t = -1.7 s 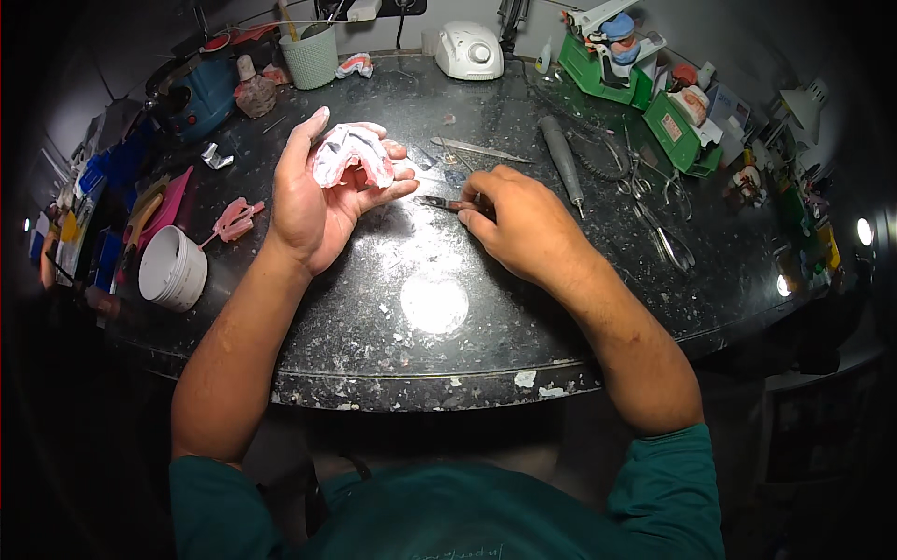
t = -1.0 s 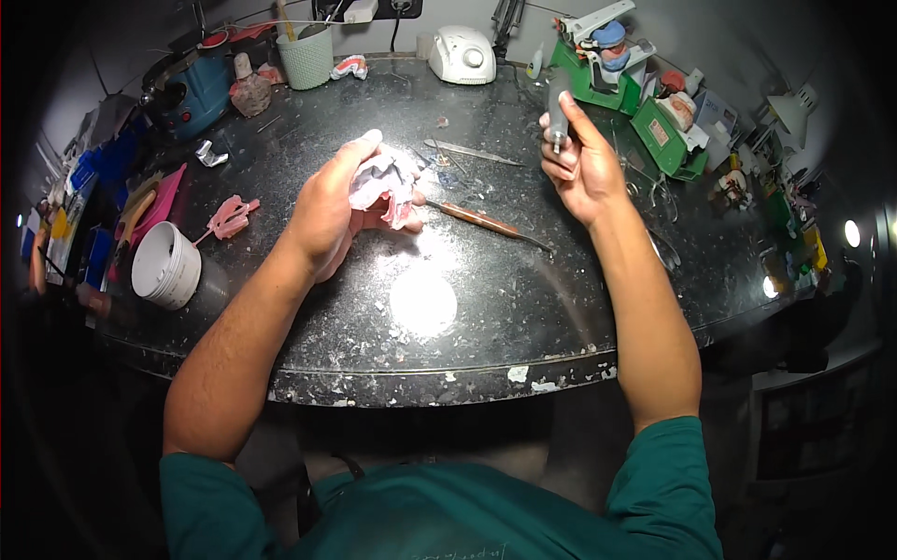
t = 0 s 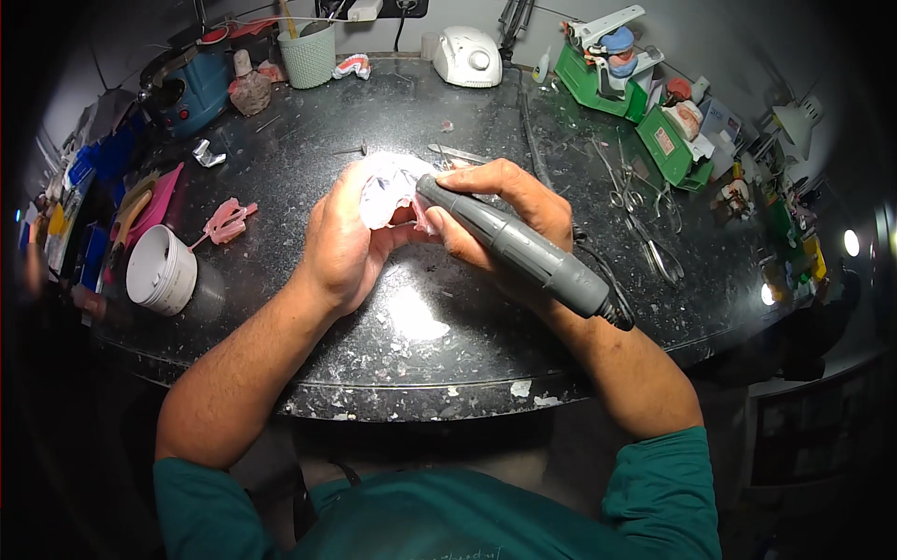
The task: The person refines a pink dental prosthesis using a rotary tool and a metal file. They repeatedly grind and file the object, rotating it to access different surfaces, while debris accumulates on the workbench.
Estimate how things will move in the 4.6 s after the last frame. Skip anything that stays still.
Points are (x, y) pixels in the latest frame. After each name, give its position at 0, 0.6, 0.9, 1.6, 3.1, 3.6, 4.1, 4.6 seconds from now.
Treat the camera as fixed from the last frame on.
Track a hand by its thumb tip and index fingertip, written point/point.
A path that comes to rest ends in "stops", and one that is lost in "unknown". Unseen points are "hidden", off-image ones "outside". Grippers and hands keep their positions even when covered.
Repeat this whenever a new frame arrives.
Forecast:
gray rotary tool handpiece: (516, 246) (520, 251) (524, 252) (510, 253) (529, 267) (518, 263) stops
left hand: (371, 162)/(413, 165) (366, 163)/(401, 156) (371, 164)/(405, 153) (366, 162)/(403, 150) (355, 152)/(406, 155) (355, 151)/(408, 151) (357, 156)/(407, 151) (359, 158)/(403, 151)
right hand: (434, 216)/(449, 183) (439, 218)/(451, 186) (443, 218)/(456, 189) (436, 219)/(446, 184) (453, 223)/(463, 195) (446, 219)/(457, 192) (443, 226)/(457, 190) (436, 224)/(451, 187)

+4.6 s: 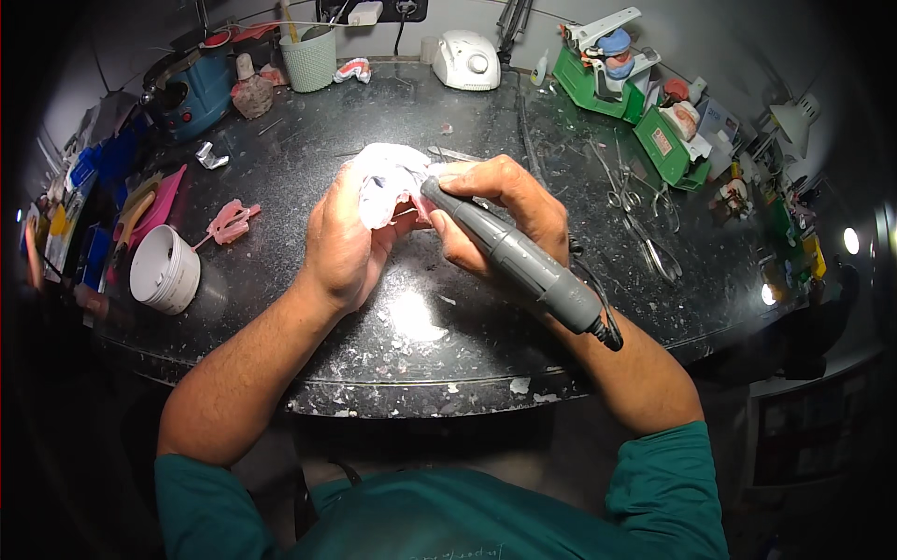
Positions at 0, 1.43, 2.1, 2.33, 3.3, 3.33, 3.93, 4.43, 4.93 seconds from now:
pink and white dental prosthesis: (394, 182) (406, 189) (374, 167) (362, 162) (379, 181) (375, 180) (387, 172) (392, 181) (387, 174)
gray rotary tool handpiece: (513, 256) (608, 173) (564, 174) stops
metal file knife with wooden handle: hidden (490, 233) (490, 233) (464, 210) (434, 191) (431, 192) (429, 186) (429, 196) (427, 186)
left hand: (360, 159)/(403, 152) (421, 215)/(428, 167) (377, 147)/(410, 157) (335, 121)/(386, 140) (339, 128)/(399, 148) (335, 127)/(396, 146) (342, 132)/(408, 143) (356, 142)/(402, 157) (350, 136)/(408, 151)
right hand: (435, 223)/(450, 187) (532, 133)/(541, 139) (477, 204)/(500, 192) (470, 201)/(483, 193) (432, 204)/(441, 211) (430, 205)/(439, 212) (437, 198)/(453, 200) (432, 204)/(445, 213) (434, 203)/(447, 204)

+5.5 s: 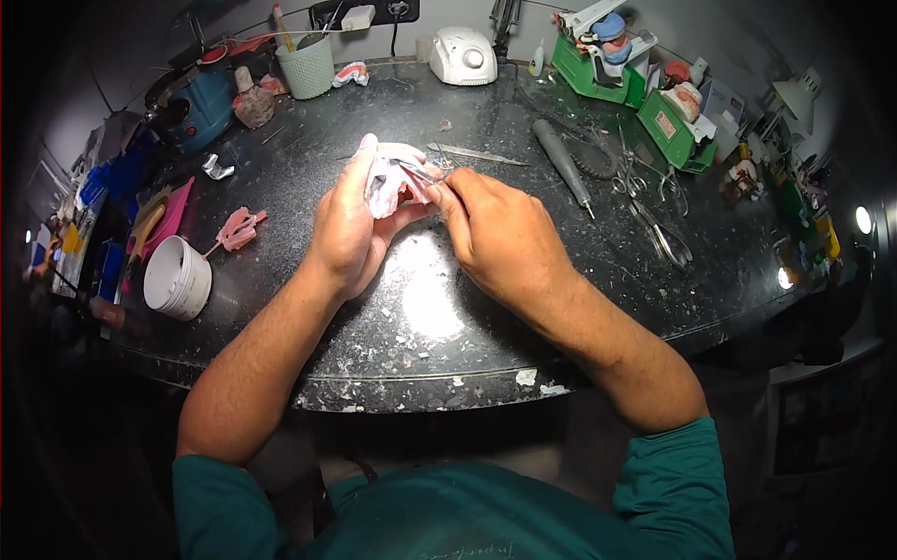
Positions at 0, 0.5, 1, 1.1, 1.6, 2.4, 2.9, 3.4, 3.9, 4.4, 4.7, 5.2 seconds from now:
pink and white dental prosthesis: (397, 176) (392, 187) (385, 185) (390, 187) (378, 179) (380, 180) (362, 183) (368, 186) (377, 180) (389, 196) (399, 193) (406, 193)
gray rotary tool handpiece: (562, 162) (562, 162) (562, 162) (562, 162) (562, 162) (562, 162) (562, 162) (562, 162) (560, 117) (507, 232) (497, 238) (496, 232)
metal file knife with wooden handle: (429, 179) (426, 190) (417, 198) (405, 211) (430, 193) (418, 184) (483, 149) (486, 206) (486, 206) hidden hidden hidden
left hand: (364, 142)/(416, 155) (382, 162)/(415, 171) (370, 149)/(405, 174) (367, 147)/(404, 173) (351, 139)/(400, 151) (350, 147)/(400, 147) (332, 128)/(392, 150) (327, 129)/(392, 157) (350, 134)/(397, 158) (368, 136)/(406, 189) (375, 140)/(408, 182) (381, 150)/(412, 190)
right hand: (440, 196)/(456, 196) (436, 206)/(459, 212) (420, 214)/(433, 226) (414, 217)/(425, 234) (434, 202)/(440, 204) (423, 192)/(420, 221) (495, 167)/(490, 161) (537, 158)/(566, 157) (563, 104)/(553, 135) (424, 228)/(434, 212) stops

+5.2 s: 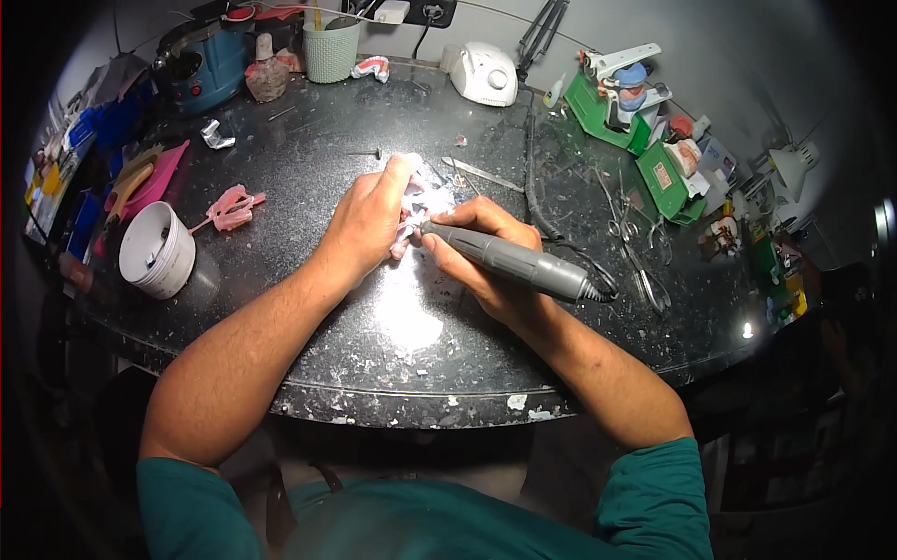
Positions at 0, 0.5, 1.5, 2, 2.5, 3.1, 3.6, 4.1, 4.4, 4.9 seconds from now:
pink and white dental prosthesis: (418, 203) (413, 205) (407, 212) (402, 214) (399, 214) (408, 214) (405, 212) (400, 212) (395, 212) (420, 186)
gray rotary tool handpiece: (509, 259) (504, 261) (506, 266) (504, 269) (505, 271) (506, 276) (505, 272) (507, 275) (509, 275) (571, 161)
left hand: (403, 154)/(422, 200) (397, 152)/(417, 205) (382, 152)/(416, 191) (380, 154)/(417, 192) (373, 152)/(414, 189) (379, 160)/(418, 193) (379, 161)/(416, 191) (369, 158)/(416, 190) (361, 155)/(414, 185) (448, 223)/(458, 174)
right hand: (430, 243)/(441, 228) (426, 244)/(439, 228) (427, 247)/(440, 231) (425, 249)/(441, 232) (427, 253)/(441, 235) (427, 252)/(443, 230) (424, 251)/(438, 229) (426, 252)/(442, 230) (426, 252)/(444, 230) (544, 177)/(547, 201)

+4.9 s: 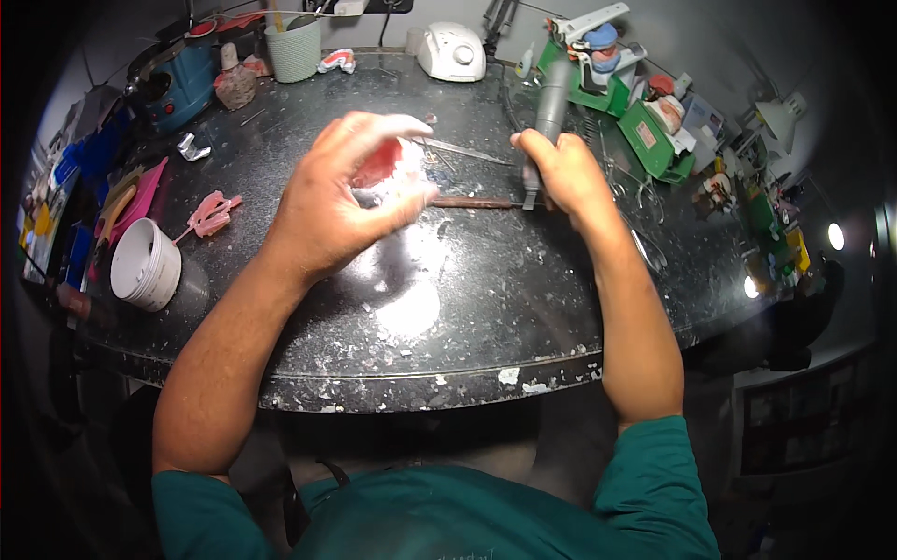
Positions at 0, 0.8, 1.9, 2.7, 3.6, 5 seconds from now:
pink and white dental prosthesis: (388, 165) (351, 174) (373, 186) (345, 161) (373, 187) (377, 163)
gray rotary tool handpiece: (547, 126) (551, 161) (551, 161) (551, 161) (559, 125) (542, 151)
metal file knife with wooden handle: (474, 202) (477, 152) (406, 202) (457, 194) (484, 198) (484, 198)
left hand: (420, 198)/(426, 149) (345, 131)/(381, 166) (371, 144)/(400, 170) (331, 120)/(393, 149) (358, 114)/(398, 188) (358, 115)/(400, 139)
right hand: (522, 145)/(529, 170) (471, 169)/(473, 157) (431, 219)/(443, 215) (464, 204)/(467, 189) (551, 114)/(543, 142) (499, 176)/(530, 166)

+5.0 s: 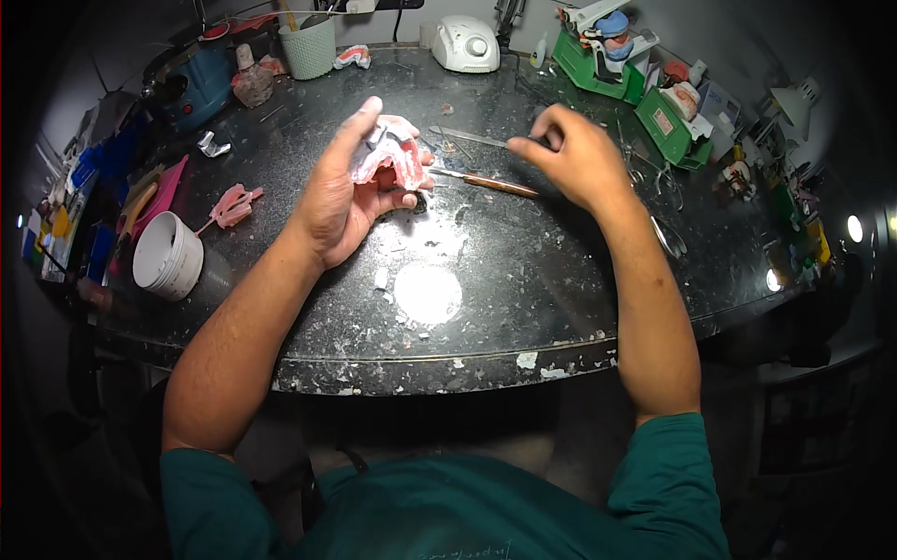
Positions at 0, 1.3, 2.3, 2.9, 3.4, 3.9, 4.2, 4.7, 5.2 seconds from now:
pink and white dental prosthesis: (391, 153) (390, 157) (389, 167) (386, 172) (377, 170) (383, 171) stops
gray rotary tool handpiece: (555, 137) (570, 149) stops
metal file knife with wooden handle: (496, 185) (432, 160) (423, 174) (428, 179) (431, 176) (434, 174) (426, 183) (418, 184) (428, 179)
left hand: (370, 106)/(413, 129) (361, 120)/(410, 140) (366, 120)/(400, 139) (370, 121)/(415, 141) (363, 140)/(393, 144) (368, 128)/(402, 143) (371, 134)/(406, 148) stops
right hand: (513, 163)/(544, 153) (456, 189)/(460, 174) (440, 188)/(443, 191) (445, 195)/(447, 185) (422, 207)/(430, 196) (446, 183)/(449, 184) (434, 189)/(437, 189) (429, 193)/(432, 201) (439, 186)/(438, 187)

